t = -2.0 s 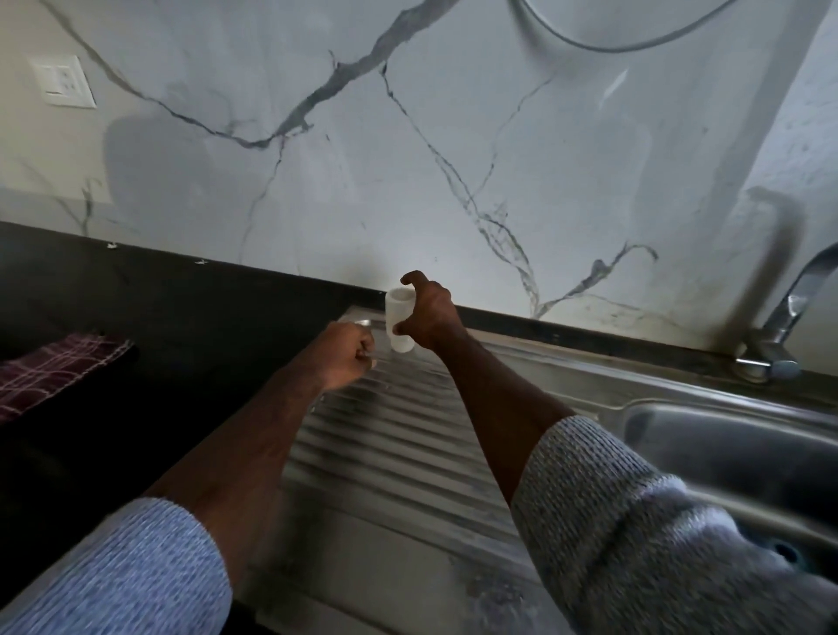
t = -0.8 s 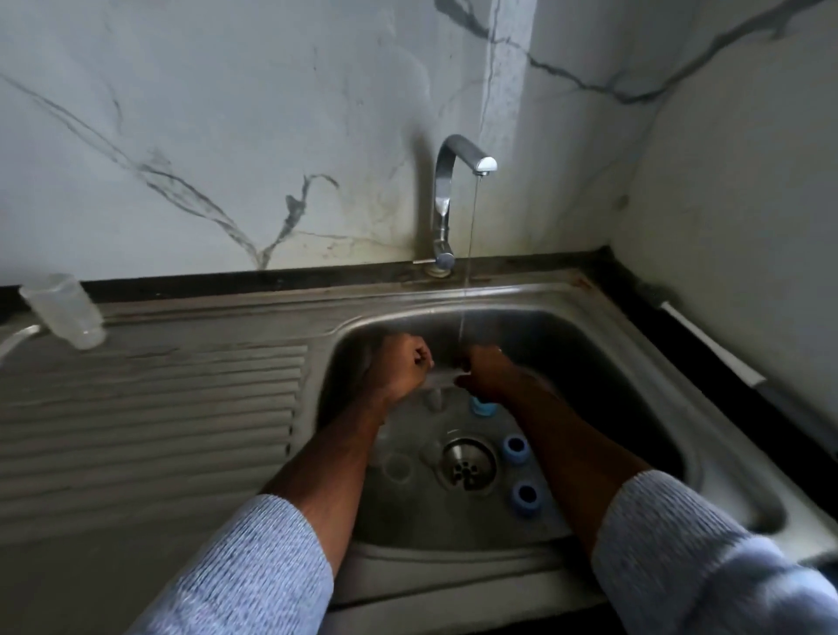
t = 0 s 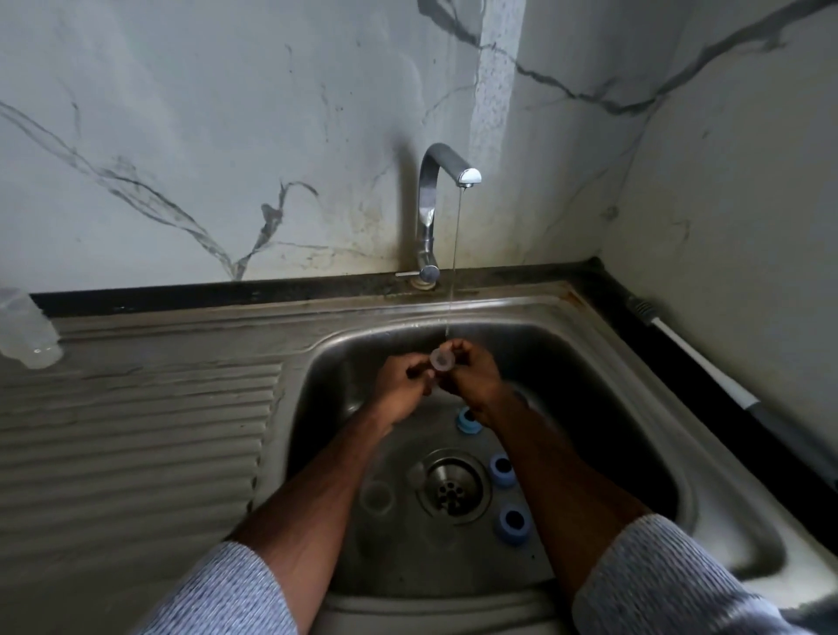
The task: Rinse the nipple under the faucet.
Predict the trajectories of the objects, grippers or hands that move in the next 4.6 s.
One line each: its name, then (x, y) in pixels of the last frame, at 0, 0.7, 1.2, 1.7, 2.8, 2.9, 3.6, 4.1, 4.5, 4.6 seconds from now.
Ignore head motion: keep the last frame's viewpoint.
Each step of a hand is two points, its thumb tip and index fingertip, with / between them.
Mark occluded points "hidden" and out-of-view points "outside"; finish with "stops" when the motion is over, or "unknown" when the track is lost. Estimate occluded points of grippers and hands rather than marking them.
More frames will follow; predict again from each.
clear bottle nipple: (443, 359) (430, 358) (427, 346) (433, 356) (436, 358) (434, 362) (441, 359) (436, 359) (439, 378) (442, 375)
left hand: (430, 374)/(439, 371) (428, 359)/(436, 360) (423, 351)/(437, 360) (432, 353)/(443, 363) (432, 360)/(431, 353) (427, 359)/(430, 350) (433, 361)/(440, 353) (428, 359)/(430, 362) (415, 353)/(424, 361) (414, 357)/(424, 361)
right hand: (429, 371)/(434, 359) (432, 354)/(426, 352) (431, 353)/(426, 342) (435, 348)/(425, 351) (434, 360)/(436, 346) (429, 363)/(435, 355) (438, 342)/(446, 347) (448, 349)/(437, 341) (436, 386)/(435, 367) (438, 387)/(438, 370)

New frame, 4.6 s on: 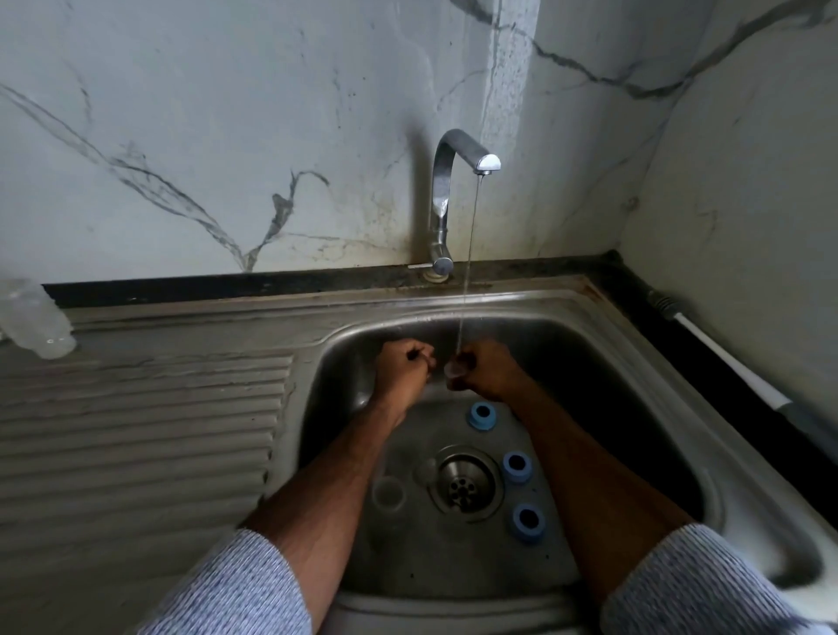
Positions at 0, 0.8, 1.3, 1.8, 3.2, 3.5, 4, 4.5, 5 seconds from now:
clear bottle nipple: (456, 371) (449, 358) (445, 358) (451, 354) (389, 348) (215, 326) (141, 331) (152, 336) (152, 336)
left hand: (426, 351)/(436, 356) (443, 358)/(446, 344) (435, 360)/(444, 343) (442, 365)/(447, 344) (288, 345)/(298, 344) (123, 357)/(135, 356) (64, 373)/(64, 371) (252, 329)/(251, 335) (432, 369)/(429, 363)
right hand: (450, 383)/(451, 365) (445, 357)/(451, 354) (439, 358)/(456, 364) (458, 350)/(460, 353) (380, 355)/(378, 347) (218, 328)/(221, 312) (143, 338)/(142, 326) (308, 349)/(297, 345) (475, 421)/(474, 394)

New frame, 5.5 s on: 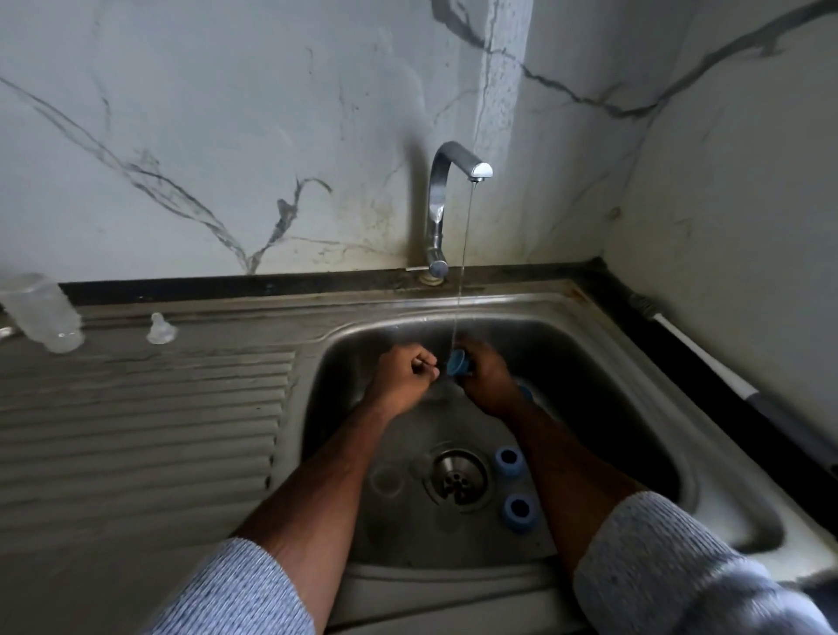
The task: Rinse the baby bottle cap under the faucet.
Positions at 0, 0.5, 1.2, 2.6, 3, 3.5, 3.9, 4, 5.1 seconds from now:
light blue screw ring: (457, 363) (445, 351) (453, 339) (442, 343) (459, 342) (444, 335) (462, 354) (460, 355) (443, 337)
left hand: (431, 372)/(431, 364) (427, 366)/(427, 344) (437, 381)/(443, 367) (436, 344)/(450, 341) (435, 357)/(444, 343) (428, 348)/(434, 323) (431, 374)/(440, 377) (434, 383)/(445, 377) (442, 350)/(445, 328)
right hand: (460, 379)/(459, 347) (437, 365)/(444, 352) (451, 349)/(459, 326) (440, 365)/(439, 359) (451, 358)/(457, 327) (436, 342)/(443, 332) (445, 359)/(454, 350) (446, 368)/(454, 345) (441, 352)/(445, 342)

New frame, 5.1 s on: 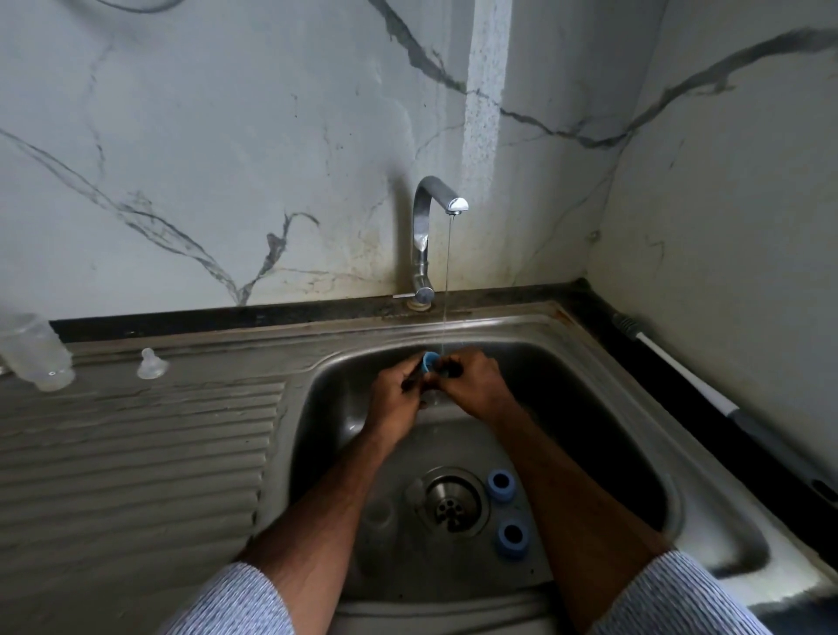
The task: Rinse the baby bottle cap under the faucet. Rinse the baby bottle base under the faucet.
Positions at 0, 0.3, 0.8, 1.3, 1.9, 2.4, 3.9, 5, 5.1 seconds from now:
light blue screw ring: (431, 363) (435, 371) (446, 366) (441, 360) (357, 367) (205, 366) (218, 363) stops
blue dome bottle cap: hidden hidden hidden hidden (502, 428) (502, 428) (442, 386) (426, 356) (422, 358)
left hand: (430, 376)/(432, 353) (428, 385)/(431, 366) (430, 410)/(442, 375) (415, 391)/(417, 354) (223, 384)/(235, 371) (152, 412)/(163, 401) (415, 394)/(415, 381) (408, 356)/(427, 362) (405, 359)/(422, 364)
right hand: (429, 377)/(433, 367) (429, 389)/(426, 374) (443, 375)/(447, 353) (432, 365)/(438, 351) (346, 385)/(351, 359) (200, 379)/(226, 355) (445, 389)/(451, 388) (416, 365)/(417, 360) (415, 364)/(416, 360)

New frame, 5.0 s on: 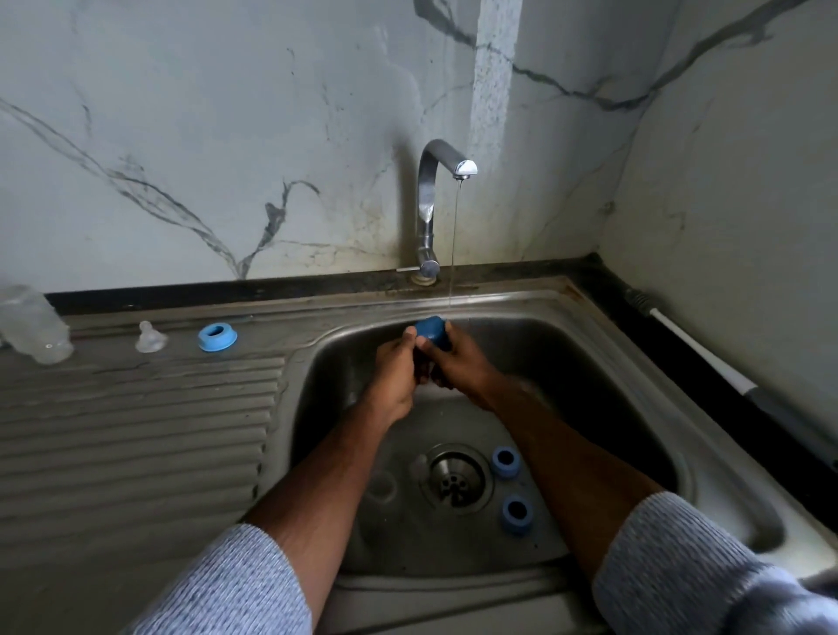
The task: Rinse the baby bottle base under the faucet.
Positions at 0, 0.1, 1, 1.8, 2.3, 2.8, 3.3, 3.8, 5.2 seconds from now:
blue dome bottle cap: (431, 331) (427, 333) (445, 334) (449, 332) (445, 360) (433, 346) (435, 345) (440, 354) (302, 318)
left hand: (412, 331)/(432, 338) (409, 334)/(427, 339) (431, 330)/(445, 332) (434, 344)/(442, 336) (434, 379)/(430, 357) (446, 362)/(436, 335) (440, 361)/(422, 327) (446, 363)/(434, 333) (238, 347)/(242, 342)
right hand: (420, 341)/(422, 336) (419, 340)/(420, 336) (466, 304)/(448, 315) (446, 349)/(456, 330) (439, 367)/(446, 342) (444, 332)/(437, 341) (447, 337)/(446, 319) (458, 349)/(435, 357) (299, 337)/(309, 304)

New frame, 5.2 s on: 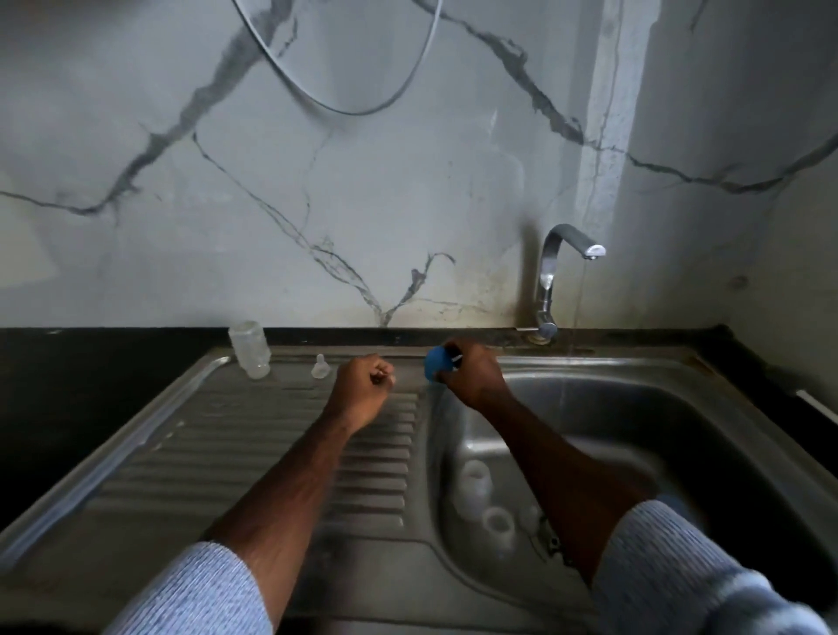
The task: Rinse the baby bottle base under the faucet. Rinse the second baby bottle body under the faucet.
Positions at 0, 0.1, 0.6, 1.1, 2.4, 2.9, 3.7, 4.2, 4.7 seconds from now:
blue dome bottle cap: (439, 363) (429, 359) (414, 368) stops
clear baby bottle body: (473, 488) (473, 488) (473, 488) (472, 489) (564, 399) (558, 387) (557, 388) (539, 387) (559, 384)
left hand: (389, 381)/(393, 377) (382, 385)/(386, 383) (391, 395)/(397, 394) (454, 406)/(460, 400) (568, 406)/(558, 376) (557, 393)/(547, 368) (565, 403)/(563, 373) (534, 370)/(535, 381) (546, 369)/(558, 394)
right hand: (434, 379)/(443, 352) (422, 375)/(432, 348) (432, 389)/(437, 363) (474, 491)/(463, 460) (555, 414)/(552, 413) (571, 389)/(549, 389) (563, 371)/(556, 371) (551, 383)/(546, 372) (556, 371)/(560, 365)

